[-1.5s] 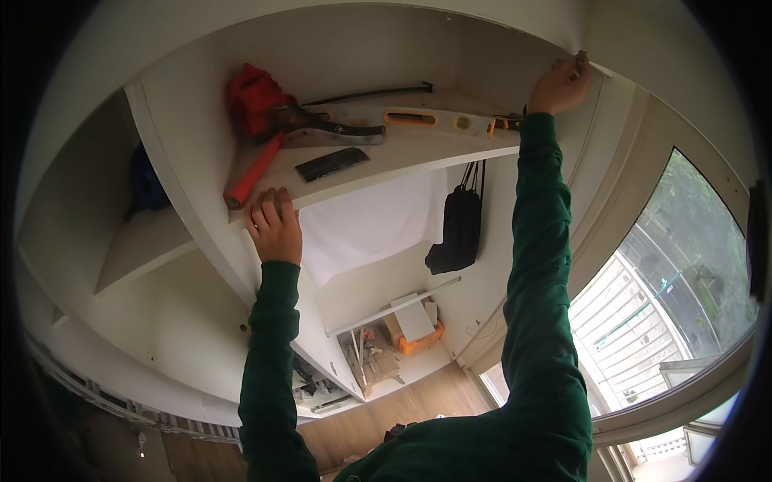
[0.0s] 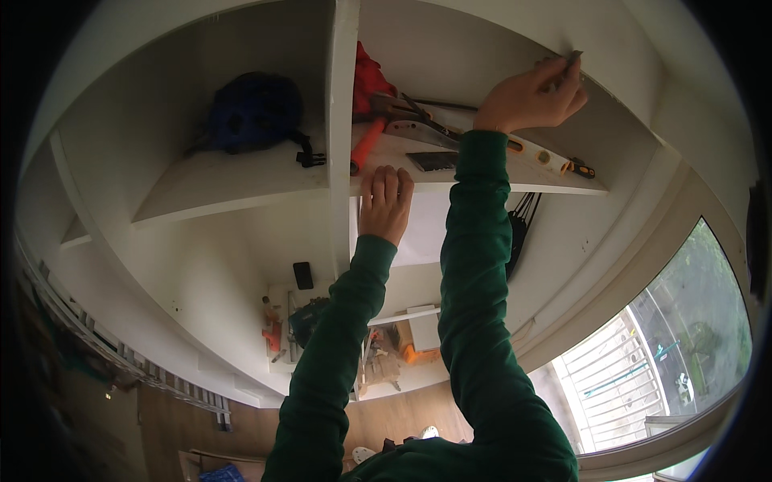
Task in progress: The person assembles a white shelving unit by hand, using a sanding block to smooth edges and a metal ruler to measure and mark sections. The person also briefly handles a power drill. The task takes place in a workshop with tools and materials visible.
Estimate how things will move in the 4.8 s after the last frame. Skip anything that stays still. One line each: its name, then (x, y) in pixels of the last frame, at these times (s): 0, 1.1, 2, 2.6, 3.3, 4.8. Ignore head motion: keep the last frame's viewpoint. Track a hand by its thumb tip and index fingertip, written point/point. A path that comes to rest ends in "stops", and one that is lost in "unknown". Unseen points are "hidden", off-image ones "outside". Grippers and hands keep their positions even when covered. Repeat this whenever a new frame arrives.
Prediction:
yellow utility knife: (572, 63) (544, 52) (451, 137) (507, 291) hidden hidden
left hand: (396, 190)/(399, 171) (400, 192)/(400, 174) (402, 193)/(399, 172) (405, 189)/(400, 168) (371, 233)/(343, 208) (380, 234)/(348, 204)
right hand: (561, 62)/(574, 54) (525, 57)/(550, 45) (470, 119)/(492, 91) (526, 257)/(525, 246) (58, 104)/(56, 115) (65, 112)/(60, 119)

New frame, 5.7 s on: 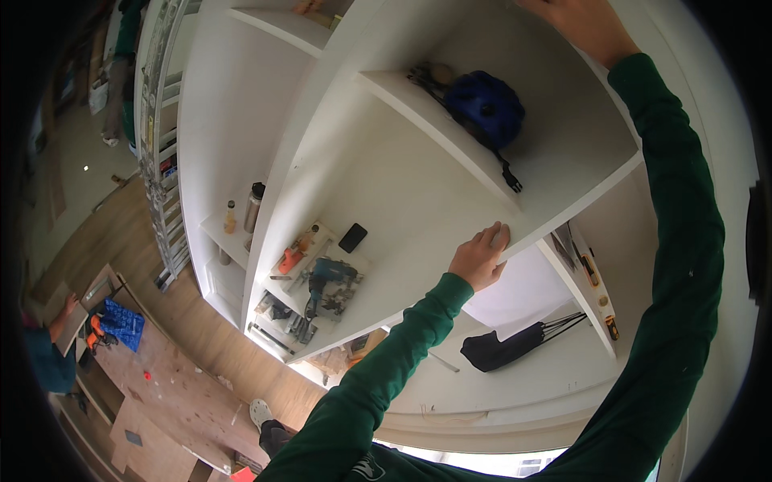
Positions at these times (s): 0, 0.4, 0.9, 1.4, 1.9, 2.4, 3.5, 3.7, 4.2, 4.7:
right hand: (532, 4)/outside (593, 69)/(584, 58) (641, 154)/(628, 133) outside outside (608, 92)/(600, 81) outside outside outside (618, 106)/(612, 94)

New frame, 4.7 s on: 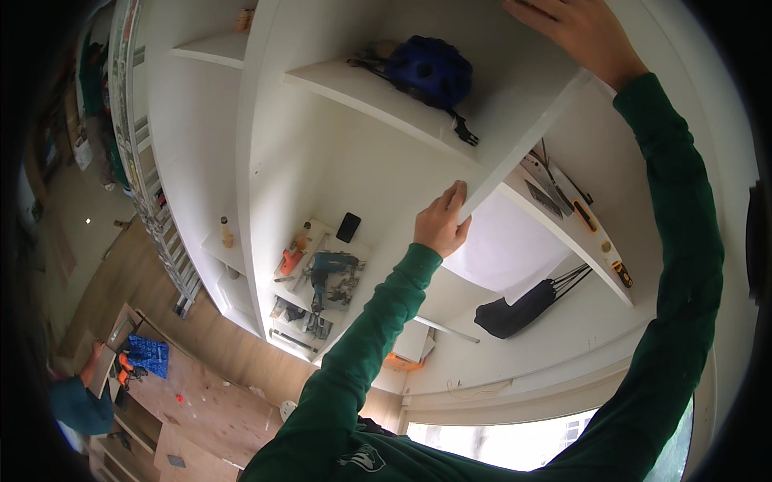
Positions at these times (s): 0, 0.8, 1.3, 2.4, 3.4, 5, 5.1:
yellow utility knife: hidden (689, 96) hidden hidden hidden (563, 225) (564, 226)
left hand: (465, 217)/(461, 183) (460, 208)/(453, 181) (460, 207)/(456, 180) (461, 206)/(457, 181) (460, 204)/(454, 182) (530, 146)/(546, 110) (543, 134)/(562, 100)
right hand: (539, 21)/(524, 9) (622, 119)/(608, 101) (575, 55)/(571, 51) (573, 56)/(569, 54) (584, 63)/(583, 63) (547, 195)/(545, 186) (547, 195)/(545, 187)

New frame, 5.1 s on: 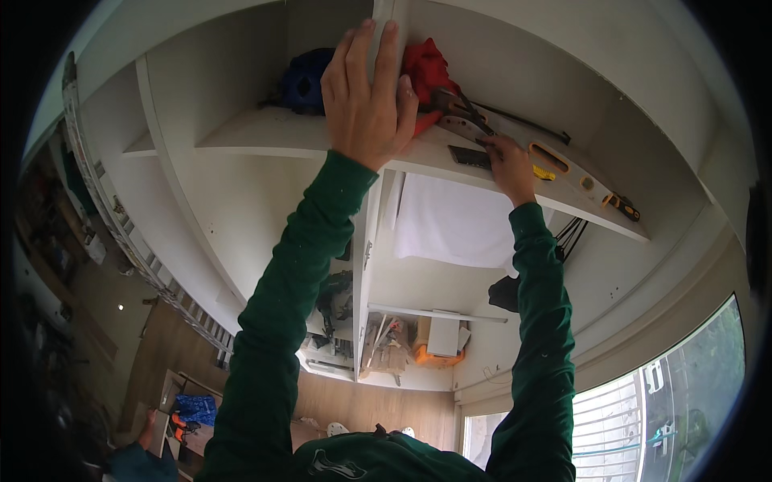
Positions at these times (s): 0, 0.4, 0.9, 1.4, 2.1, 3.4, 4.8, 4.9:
black sanding block: (473, 158) (473, 158) (473, 158) (473, 158) (467, 156) (479, 27) (502, 103) (491, 114)
left hand: (399, 88)/(385, 42) (412, 48)/outside (407, 45)/outside (404, 44)/outside (396, 55)/(370, 31) (409, 72)/(384, 30) stops
right hand: (490, 147)/(486, 139) (491, 143)/(486, 135) (491, 143)/(486, 134) (493, 141)/(488, 133) (467, 181)/(463, 157) (472, 28)/outside (494, 112)/(464, 75) (488, 128)/(464, 98)

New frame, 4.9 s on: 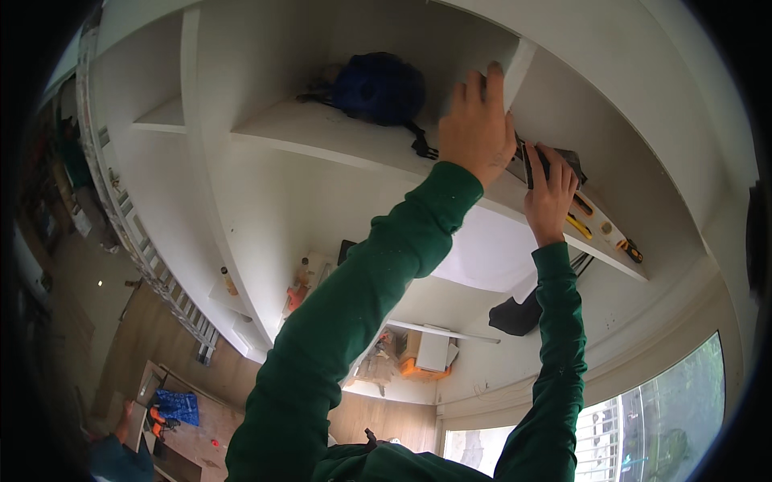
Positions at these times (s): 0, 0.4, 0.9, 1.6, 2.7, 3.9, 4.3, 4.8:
black sanding block: (554, 166) (503, 154) (502, 154) (531, 179) outside outside outside outside
left hand: (506, 113)/(493, 70) (490, 73)/(466, 60) outside (309, 154)/(307, 126) (312, 150)/(311, 129) (313, 139)/(314, 132) stops
right hand: (541, 175)/(530, 145) (507, 168)/(493, 141) (507, 166)/(497, 136) (507, 173)/(545, 145) (321, 10)/outside outside outside outside

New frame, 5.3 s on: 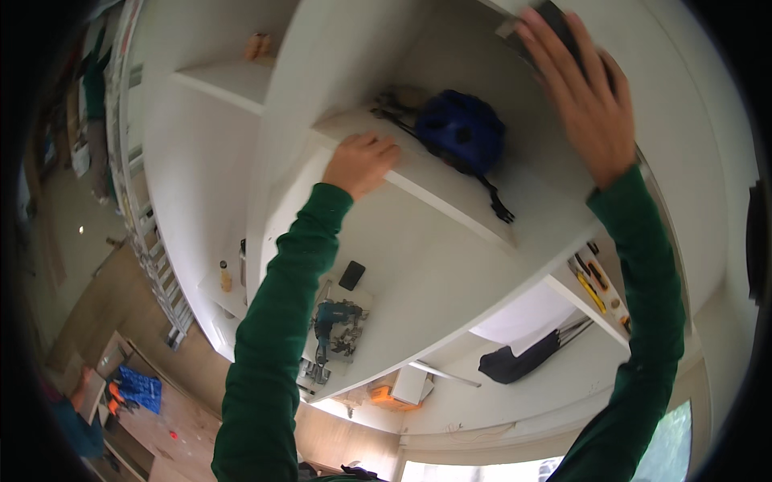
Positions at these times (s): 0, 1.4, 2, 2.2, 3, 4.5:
black sanding block: (542, 37) (660, 205) (638, 171) (670, 228) (663, 297) (648, 220)
left hand: (381, 163)/(387, 157) (347, 164)/(364, 143) (341, 161)/(358, 139) (340, 160)/(358, 138) (328, 157)/(345, 132) (562, 214)/(568, 175)
right hand: (555, 80)/(527, 32) (645, 220)/(650, 195) (640, 214)/(642, 194) (653, 222)/(656, 208) (651, 293)/(666, 295) (620, 199)/(669, 201)

